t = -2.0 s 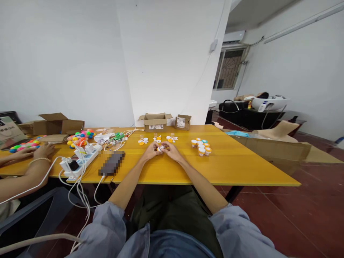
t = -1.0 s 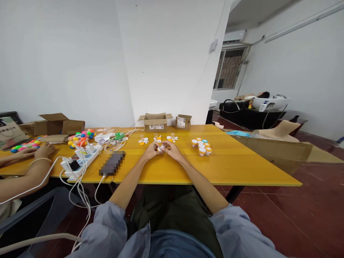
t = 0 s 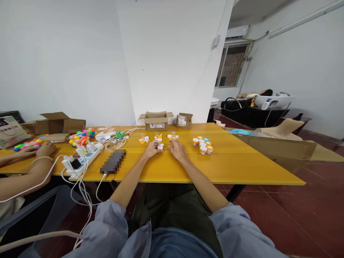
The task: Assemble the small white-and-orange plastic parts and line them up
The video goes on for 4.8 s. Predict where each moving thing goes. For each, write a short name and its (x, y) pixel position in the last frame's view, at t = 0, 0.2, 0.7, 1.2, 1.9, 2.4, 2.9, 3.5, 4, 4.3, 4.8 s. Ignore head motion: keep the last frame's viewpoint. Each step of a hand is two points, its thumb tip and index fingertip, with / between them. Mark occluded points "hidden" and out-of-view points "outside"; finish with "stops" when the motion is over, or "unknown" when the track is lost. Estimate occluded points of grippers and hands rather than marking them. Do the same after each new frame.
right hand: (167, 147)/(166, 144) (168, 147)/(166, 143) (168, 145)/(167, 139) (160, 146)/(162, 146) (160, 144)/(162, 144) (159, 145)/(161, 147) stops

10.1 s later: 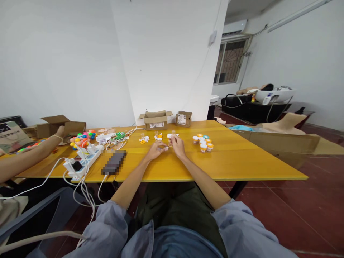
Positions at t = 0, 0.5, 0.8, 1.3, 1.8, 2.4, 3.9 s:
left hand: (168, 149)/(168, 147) (165, 147)/(165, 144) (165, 143)/(164, 143) (164, 144)/(162, 142) (165, 145)/(165, 143) (166, 145)/(165, 144) (162, 145)/(163, 145)
right hand: (170, 134)/(169, 143) (167, 138)/(167, 142) (163, 143)/(161, 143) (162, 143)/(162, 146) (163, 142)/(165, 148) (163, 141)/(164, 148) (171, 142)/(169, 141)

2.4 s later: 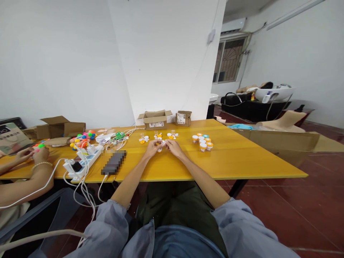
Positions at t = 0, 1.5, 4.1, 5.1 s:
left hand: (165, 145)/(164, 143) (162, 145)/(163, 145) (162, 151)/(165, 147) (164, 150)/(165, 147)
right hand: (163, 141)/(164, 147) (171, 141)/(168, 141) unknown

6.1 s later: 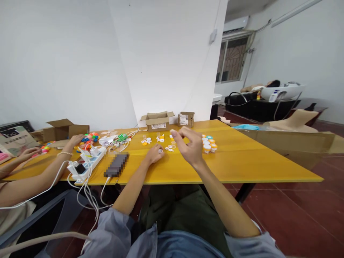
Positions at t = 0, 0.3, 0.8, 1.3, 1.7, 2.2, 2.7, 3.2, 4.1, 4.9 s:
right hand: (171, 135)/(179, 147) (167, 144)/(168, 149) (169, 151)/(166, 151) (167, 153)/(164, 151) (165, 154)/(162, 154) (165, 154)/(164, 154) (167, 153)/(165, 154) (168, 153)/(165, 153) (171, 151)/(169, 151) (171, 150)/(169, 151)

